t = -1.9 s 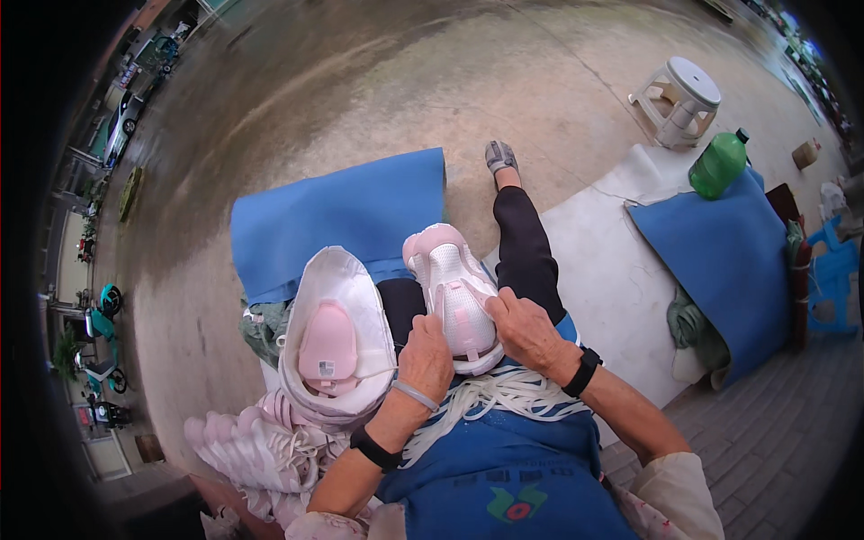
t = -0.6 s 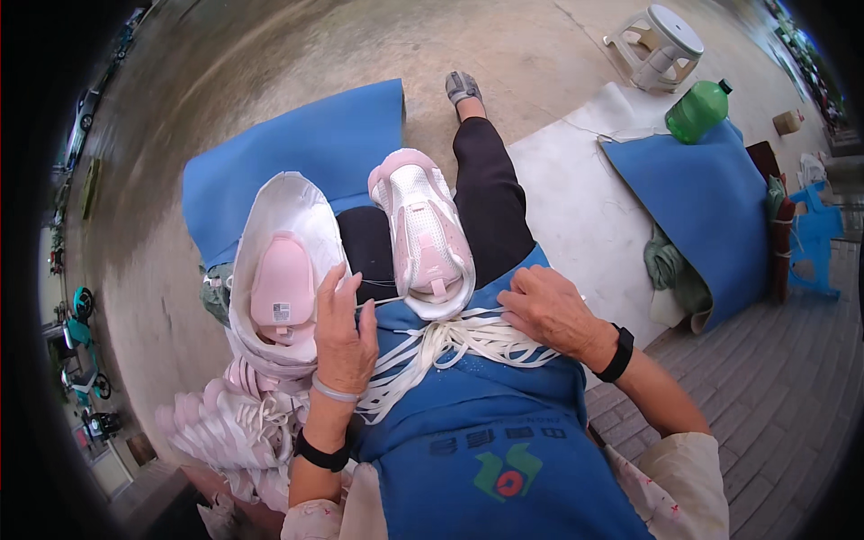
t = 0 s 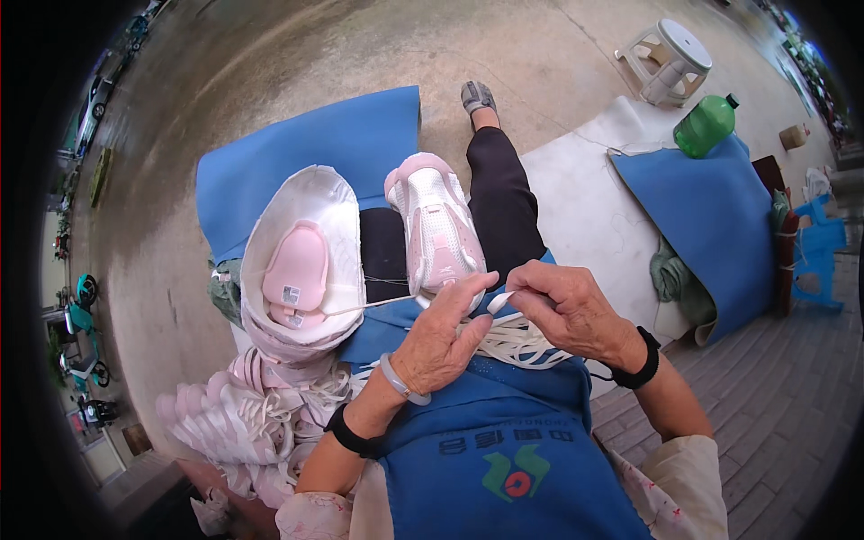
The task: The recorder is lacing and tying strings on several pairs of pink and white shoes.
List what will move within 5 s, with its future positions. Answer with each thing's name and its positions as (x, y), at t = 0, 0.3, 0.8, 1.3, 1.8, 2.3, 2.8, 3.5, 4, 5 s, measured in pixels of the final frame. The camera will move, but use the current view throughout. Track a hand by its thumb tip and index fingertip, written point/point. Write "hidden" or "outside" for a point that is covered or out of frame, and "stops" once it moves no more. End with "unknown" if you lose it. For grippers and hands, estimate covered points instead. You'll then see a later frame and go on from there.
white shoelace: (498, 302) (466, 265) (422, 314) (395, 301) (401, 281) (396, 226) (395, 224) (393, 222) (424, 214) (397, 223)
left hand: (483, 310)/(486, 287) (372, 290)/(393, 316) (132, 412)/(133, 415) (248, 329)/(250, 308) (352, 274)/(351, 256) (380, 252)/(389, 243) (405, 246)/(398, 234) (411, 234)/(407, 239) (430, 227)/(425, 215) (420, 234)/(414, 223)
right hand: (521, 297)/(518, 294) (553, 253)/(556, 248) (637, 199)/(630, 212) (569, 169)/(543, 174) (534, 271)/(519, 259) (469, 285)/(463, 274) (450, 227)/(452, 222) (476, 227)/(475, 228) (459, 219)/(463, 213) (442, 219)/(444, 219)

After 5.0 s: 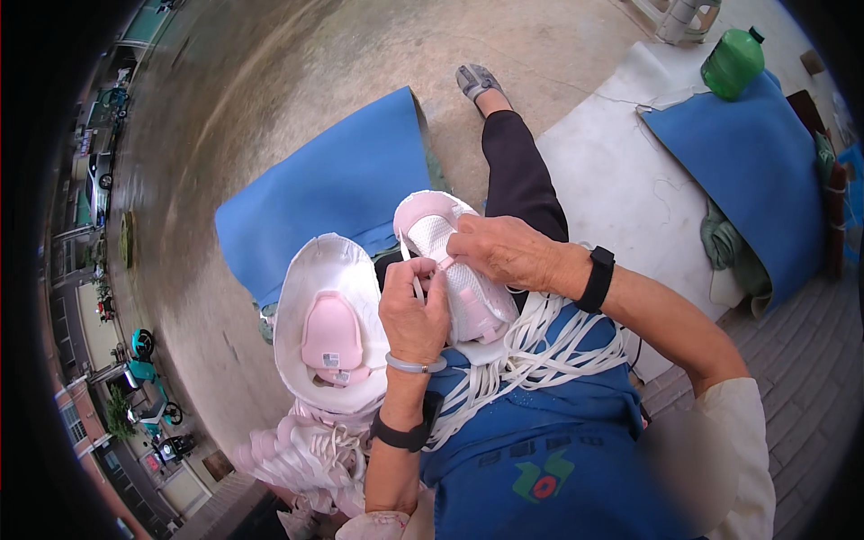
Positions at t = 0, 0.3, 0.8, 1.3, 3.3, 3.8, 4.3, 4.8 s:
white shoelace: (413, 273) (414, 273) (396, 259) (481, 241) (381, 350) (404, 314) (376, 418) (446, 276)
left hand: (441, 277)/(431, 268) (441, 276)/(431, 268) (418, 285)/(411, 287) (399, 294)/(401, 281) (417, 381)/(427, 360) (446, 344)/(468, 332) (217, 498)/(216, 485) (368, 342)/(373, 322)
right hand: (460, 258)/(462, 255) (462, 265)/(453, 255) (443, 273)/(442, 265) (448, 328)/(451, 327) (441, 390)/(421, 354) (465, 339)/(445, 312) unknown

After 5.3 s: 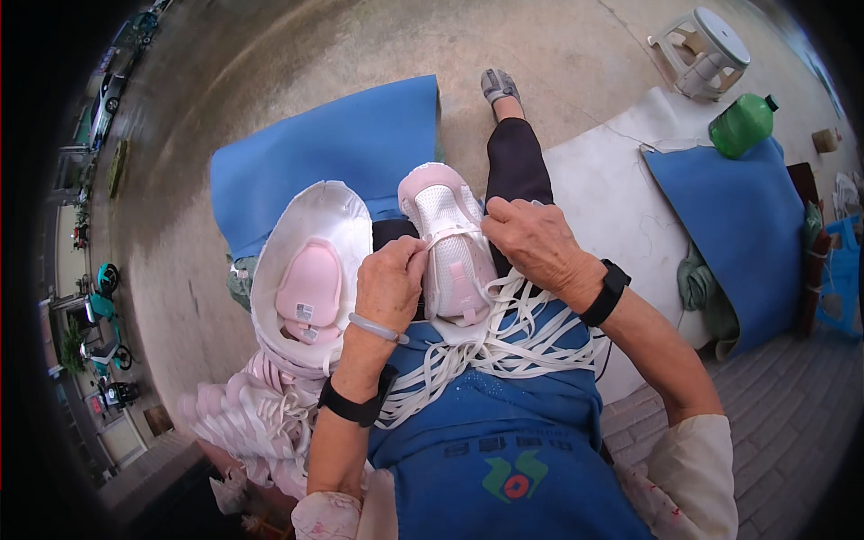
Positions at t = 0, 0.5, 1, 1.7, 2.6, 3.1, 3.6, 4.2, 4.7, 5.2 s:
pink and white shoe upper: (451, 248) (449, 247) (451, 245) (446, 246) (450, 245) (448, 245) (447, 244) (455, 244) (454, 244) (460, 230)
left hand: (422, 253)/(421, 245) (415, 250)/(415, 241) (418, 262)/(421, 267) (415, 241)/(418, 244) (422, 239)/(423, 246) (433, 255)/(412, 226) (427, 262)/(420, 240) (431, 254)/(432, 235) (438, 256)/(427, 231) (463, 248)/(438, 227)
right hand: (498, 236)/(501, 231) (485, 235)/(488, 227) (506, 245)/(500, 242) (480, 236)/(481, 232) (480, 223)/(486, 226) (470, 227)/(474, 226) (468, 258)/(486, 235) (489, 253)/(489, 240) (488, 251)/(477, 234) (488, 248)/(485, 242)

